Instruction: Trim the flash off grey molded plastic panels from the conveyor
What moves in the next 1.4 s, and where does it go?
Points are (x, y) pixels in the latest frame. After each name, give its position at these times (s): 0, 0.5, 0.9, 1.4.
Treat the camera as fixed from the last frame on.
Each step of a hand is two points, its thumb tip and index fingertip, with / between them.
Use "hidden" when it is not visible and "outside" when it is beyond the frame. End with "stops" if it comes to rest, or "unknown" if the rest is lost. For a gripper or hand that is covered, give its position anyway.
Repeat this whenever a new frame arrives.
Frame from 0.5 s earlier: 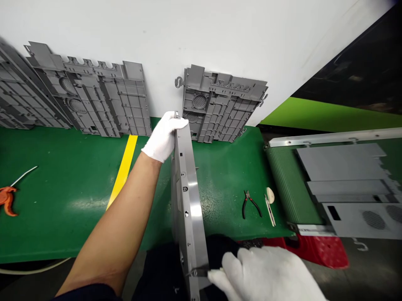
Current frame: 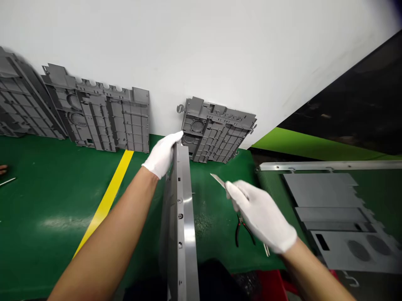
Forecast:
small trimming knife: (222, 184) (181, 151) (183, 152) (183, 156)
right hand: (228, 188)/(233, 206) (183, 150)/(197, 159) (185, 153)/(200, 158) (185, 155)/(202, 162)

